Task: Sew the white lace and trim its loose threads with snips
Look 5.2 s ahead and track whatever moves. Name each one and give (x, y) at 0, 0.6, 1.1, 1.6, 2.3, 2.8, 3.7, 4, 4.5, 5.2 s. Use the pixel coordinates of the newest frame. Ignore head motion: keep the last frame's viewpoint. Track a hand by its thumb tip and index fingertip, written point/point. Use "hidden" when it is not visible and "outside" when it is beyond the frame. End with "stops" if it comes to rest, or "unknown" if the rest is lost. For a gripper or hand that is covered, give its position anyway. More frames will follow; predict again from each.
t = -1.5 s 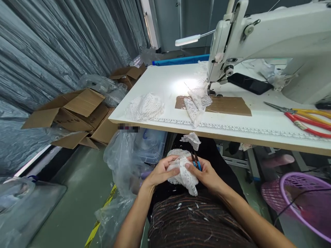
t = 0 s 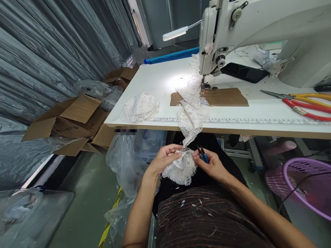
blue thread snips: (203, 155) (188, 153) (189, 157) (203, 144) (209, 182) (198, 158) (200, 160) (209, 156) (190, 156) (214, 150)
left hand: (184, 156)/(184, 150) (187, 158)/(186, 161) (188, 160)/(185, 164) (187, 158)/(187, 162) (197, 169)/(204, 165) (192, 160)/(193, 160) (192, 159)/(193, 160) (183, 162)/(183, 151) (185, 167)/(186, 152) (180, 161)/(180, 151)
right hand: (192, 156)/(192, 159) (187, 153)/(192, 163) (188, 157)/(192, 166) (190, 147)/(195, 145) (200, 185)/(204, 188) (202, 157)/(200, 170) (191, 163)/(193, 165) (200, 160)/(201, 164) (185, 155)/(181, 164) (199, 148)/(203, 143)

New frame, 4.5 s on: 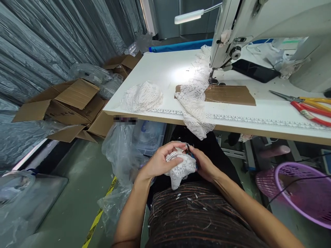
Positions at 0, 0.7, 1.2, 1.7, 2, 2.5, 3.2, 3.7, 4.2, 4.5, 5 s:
blue thread snips: (190, 152) (214, 148) (200, 167) (205, 178) (198, 157) (193, 154) (201, 150) (202, 158) (198, 157) (207, 154) (193, 159)
left hand: (185, 161)/(187, 146) (179, 156)/(179, 146) (176, 150)/(177, 143) (192, 164)/(188, 161) (190, 160)/(188, 155) (189, 157)/(189, 160) (191, 160)/(190, 163) (191, 163)/(190, 165) (191, 166)/(192, 164) (192, 161)/(190, 164) (191, 159)/(188, 163)
right hand: (186, 150)/(180, 158) (200, 144)/(204, 139) (192, 165)/(192, 165) (195, 180)/(199, 177) (200, 154)/(198, 165) (192, 151)/(191, 161) (197, 151)/(193, 157) (194, 162)/(188, 155) (190, 160)/(190, 163) (202, 156)/(197, 158) (193, 159)/(197, 170)

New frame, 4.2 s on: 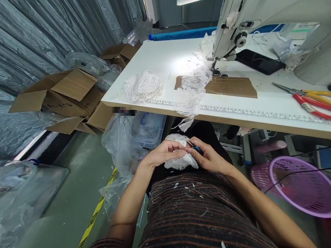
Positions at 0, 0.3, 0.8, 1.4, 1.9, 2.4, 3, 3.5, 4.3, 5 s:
blue thread snips: (196, 147) (205, 145) (191, 150) (204, 130) (198, 129) (204, 155) (200, 150) (186, 143) (193, 147) hidden
bundle of white lace pieces: (180, 153) (180, 153) (179, 152) (177, 153) (175, 154) (174, 158) (178, 156) (176, 154) stops
chain of sewn white lace: (192, 90) (192, 90) (192, 90) (192, 90) (187, 88) (181, 104) (194, 90) stops
left hand: (188, 156)/(190, 155) (190, 152)/(188, 154) (189, 149)/(186, 154) (185, 146)/(183, 151) (180, 137)/(178, 131) (185, 147)/(180, 150) (189, 149)/(188, 149) (183, 146)/(184, 148) (181, 143)/(184, 141) (182, 150)/(181, 142)
right hand: (188, 151)/(188, 154) (200, 147)/(195, 149) (191, 150)/(194, 161) (194, 128)/(196, 126) (189, 124)/(190, 127) (191, 154)/(189, 158) (191, 150)/(188, 153) (186, 142)/(188, 153) (184, 150)/(185, 153) unknown

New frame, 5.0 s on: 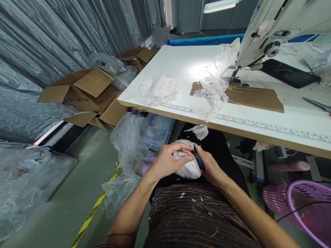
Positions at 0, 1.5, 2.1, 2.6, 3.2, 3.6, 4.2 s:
blue thread snips: hidden (211, 162) (198, 145) (197, 146) (220, 139) (211, 135) (208, 166)
chain of sewn white lace: (209, 97) (204, 108) (205, 105) (210, 95) (210, 95) (212, 90) (209, 103)
left hand: (194, 159)/(193, 150) (200, 156)/(199, 154) (196, 151)/(195, 152) (195, 150)/(193, 151) (188, 129)/(191, 142) (178, 128)/(177, 136) (202, 150)/(197, 152)

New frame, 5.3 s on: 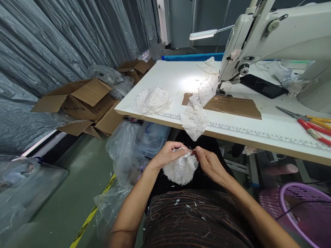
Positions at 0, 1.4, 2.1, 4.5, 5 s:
blue thread snips: (194, 152) (192, 171) (203, 156) hidden (250, 94)
bundle of white lace pieces: (180, 166) (178, 172) (180, 163) hidden hidden
left hand: (190, 152)/(190, 156) (178, 182)/(180, 164) (180, 162)/(176, 157) unknown
right hand: (195, 149)/(193, 160) (182, 172)/(178, 173) (199, 156)/(197, 155) (205, 93)/(200, 93) (247, 100)/(251, 88)

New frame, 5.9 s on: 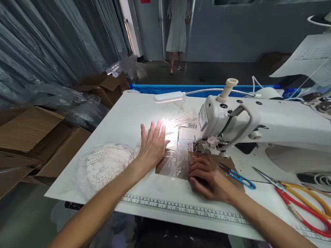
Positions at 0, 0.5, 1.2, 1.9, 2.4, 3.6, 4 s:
sheer white mesh piece: (177, 162) (178, 165) (183, 167) (184, 166) (190, 167) (190, 174) (192, 167)
left hand: (168, 143)/(168, 131) (193, 144)/(191, 145) (184, 139)/(187, 141) (181, 134)/(183, 138) (192, 157)/(186, 158) (194, 166)/(199, 159) (192, 169)/(194, 168)
right hand: (193, 183)/(188, 183) (198, 190)/(194, 193) (216, 153)/(218, 163) (202, 167)/(205, 170) (203, 165)/(203, 166) (201, 172)/(195, 168) (206, 162)/(198, 157)

